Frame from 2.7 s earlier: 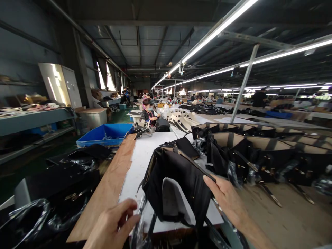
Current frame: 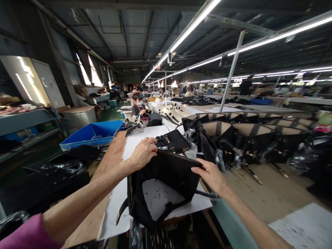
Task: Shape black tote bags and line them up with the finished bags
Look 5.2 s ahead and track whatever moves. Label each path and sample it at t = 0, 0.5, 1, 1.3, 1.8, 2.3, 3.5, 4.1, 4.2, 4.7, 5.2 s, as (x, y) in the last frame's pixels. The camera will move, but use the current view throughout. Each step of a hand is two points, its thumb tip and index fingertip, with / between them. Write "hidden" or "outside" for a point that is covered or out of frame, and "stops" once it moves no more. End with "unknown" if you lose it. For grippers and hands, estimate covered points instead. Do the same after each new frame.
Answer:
black tote bag with plastic-wrapped handles: (162, 185) (162, 185) (164, 185) (164, 184) (163, 184) (164, 184) (159, 186) (162, 186) (164, 185) (165, 187) (175, 189)
left hand: (156, 153)/(156, 155) (156, 155)/(154, 155) (156, 153)/(153, 154) (155, 152)/(153, 153) (157, 155)/(161, 153) (155, 155)/(160, 154) (156, 154)/(158, 155) (156, 154)/(157, 156) (156, 155)/(157, 156) (161, 151)/(163, 146) (152, 162)/(160, 155)
right hand: (194, 168)/(195, 170) (195, 168)/(197, 171) (195, 168)/(198, 172) (195, 168)/(197, 172) (194, 164)/(190, 162) (190, 161)/(188, 162) (164, 155)/(167, 157) (192, 162)/(198, 172) (192, 164)/(197, 174) (167, 158)/(170, 158) (179, 160)/(183, 165)

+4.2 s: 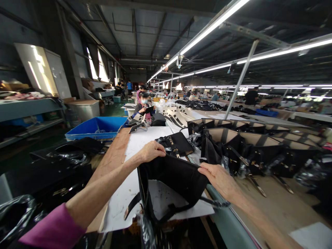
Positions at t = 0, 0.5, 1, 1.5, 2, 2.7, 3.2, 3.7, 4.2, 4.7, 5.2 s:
black tote bag with plastic-wrapped handles: (171, 185) (172, 187) (181, 190) (182, 191) (180, 191) (182, 193) (183, 190) (182, 185) (180, 183) (182, 185) (181, 182)
left hand: (164, 155)/(164, 156) (170, 151)/(172, 146) (160, 161)/(167, 155) (171, 158)/(174, 157) (171, 157)/(174, 157) (163, 179)/(158, 156) (150, 175)/(154, 168) (149, 164)/(153, 157) (150, 162)/(152, 158) (166, 158)/(167, 154) (176, 154)/(179, 152)
right hand: (200, 167)/(205, 178) (174, 158)/(177, 159) (187, 162)/(190, 168) (189, 162)/(191, 162) (184, 157)/(188, 163) (180, 154)/(184, 158) (186, 158)/(192, 162) (185, 157)/(191, 165) (184, 157)/(191, 164) (183, 155)/(191, 163) (183, 155)/(187, 161)

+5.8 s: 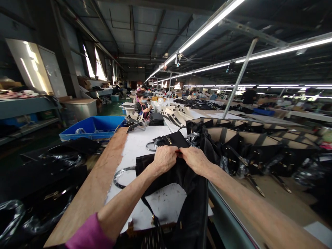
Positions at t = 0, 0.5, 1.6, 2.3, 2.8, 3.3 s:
black tote bag with plastic-wrapped handles: (177, 184) (179, 184) (176, 184) (164, 189) (132, 178) hidden
left hand: (177, 153)/(179, 156) (147, 162)/(149, 157) (149, 159)/(151, 164) (148, 178)/(148, 179) (89, 181)/(94, 184) unknown
right hand: (181, 155)/(182, 157) (179, 154)/(183, 159) (167, 152)/(172, 157) unknown

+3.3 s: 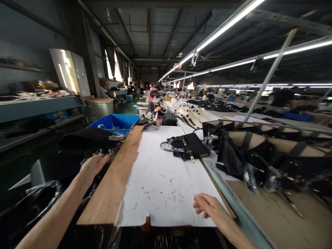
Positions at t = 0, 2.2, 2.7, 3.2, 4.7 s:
black tote bag with gold clasp: (191, 147) hidden (180, 195) (191, 198) (193, 205)

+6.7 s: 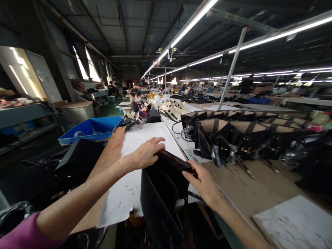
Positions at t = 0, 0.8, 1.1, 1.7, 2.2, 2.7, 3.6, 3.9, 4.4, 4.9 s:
black tote bag with gold clasp: (165, 194) (164, 184) (164, 181) (161, 179) (162, 180) (164, 182) (164, 180) stops
left hand: (153, 156)/(163, 153) (152, 153)/(150, 152) (150, 152)/(149, 151) (149, 152)/(153, 150) (150, 152)/(153, 149) (152, 151)/(151, 152) (152, 148)/(151, 148) (153, 149)/(155, 143) stops
right hand: (186, 173)/(183, 164) (189, 161)/(188, 161) (189, 157)/(188, 159) (188, 156)/(186, 158) (189, 158)/(187, 161) (189, 159)/(188, 161) (189, 159)/(187, 161) (188, 156)/(185, 154) (186, 154)/(184, 153) (179, 151)/(179, 154)

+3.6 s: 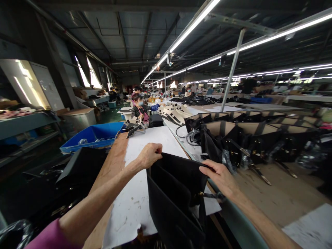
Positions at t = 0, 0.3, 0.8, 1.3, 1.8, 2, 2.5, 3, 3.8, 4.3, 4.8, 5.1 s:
black tote bag with gold clasp: (176, 194) (175, 195) (174, 194) (174, 193) (174, 194) (174, 194) (175, 197) (175, 188) (172, 191) (165, 191) (163, 192) (166, 190)
left hand: (160, 156)/(159, 156) (161, 157)/(163, 151) (162, 158)/(164, 152) (161, 158)/(163, 152) (160, 157)/(162, 153) (160, 156)/(161, 153) (133, 168)/(137, 167) (160, 247)/(136, 206) (143, 187)/(147, 176) (144, 186)/(147, 177) (143, 184)/(146, 174) (149, 177)/(150, 172)
right hand: (202, 168)/(200, 170) (201, 165)/(197, 162) (198, 162)/(195, 161) (189, 159)/(190, 162) (164, 155)/(167, 158) (161, 156)/(164, 158) (157, 157)/(154, 157) (170, 150)/(172, 152) (201, 164)/(208, 169) (181, 171)/(176, 164) (174, 175)/(177, 183) (175, 166)/(176, 170)

